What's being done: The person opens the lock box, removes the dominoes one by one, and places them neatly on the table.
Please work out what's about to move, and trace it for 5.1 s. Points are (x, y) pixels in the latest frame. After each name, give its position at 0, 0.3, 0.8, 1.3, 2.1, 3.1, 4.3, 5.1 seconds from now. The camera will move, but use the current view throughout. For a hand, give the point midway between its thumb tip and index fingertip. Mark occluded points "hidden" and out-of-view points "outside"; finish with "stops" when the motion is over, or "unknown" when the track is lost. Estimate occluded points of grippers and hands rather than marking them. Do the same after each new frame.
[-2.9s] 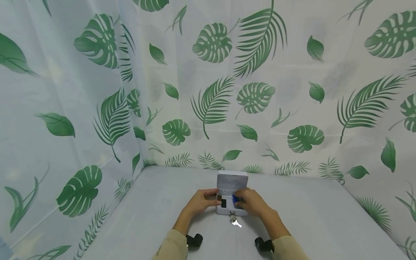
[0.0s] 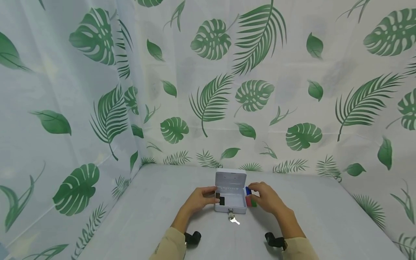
blue domino: (248, 191) (250, 192) (253, 193) (255, 196) (258, 199) stops
right hand: (254, 192) (255, 193) (258, 195) (261, 198) (264, 201) stops

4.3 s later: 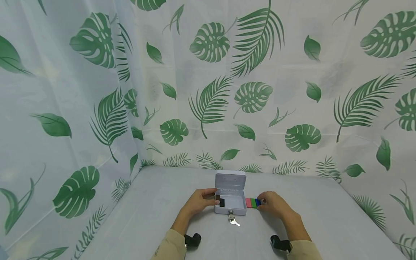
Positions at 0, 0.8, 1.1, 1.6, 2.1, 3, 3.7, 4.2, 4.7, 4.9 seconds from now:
right hand: (263, 204) (264, 202) (262, 198) (259, 196) (255, 193) (249, 192) (244, 193) (240, 194) (238, 195) (236, 196)

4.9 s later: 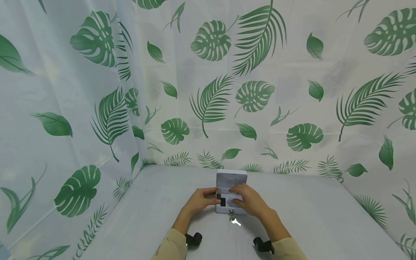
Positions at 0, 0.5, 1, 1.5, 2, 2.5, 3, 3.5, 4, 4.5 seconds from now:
right hand: (237, 196) (234, 198) (232, 198) (231, 198) (229, 200) (228, 202) (230, 202) (230, 203) stops

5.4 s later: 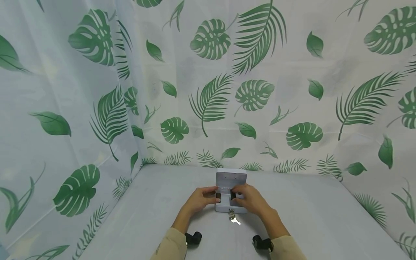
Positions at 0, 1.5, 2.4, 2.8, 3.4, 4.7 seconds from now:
black domino: (233, 194) (240, 191) (247, 191) (250, 192) (255, 192) (262, 196)
right hand: (239, 196) (247, 192) (254, 193) (256, 193) (260, 194) (268, 198)

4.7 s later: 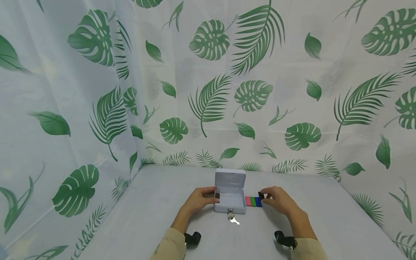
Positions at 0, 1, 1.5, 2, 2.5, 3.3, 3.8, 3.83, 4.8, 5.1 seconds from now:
right hand: (267, 198) (269, 201) (269, 202) (269, 203) (268, 202) (269, 202) (267, 198) (266, 198) (253, 195) (250, 194)

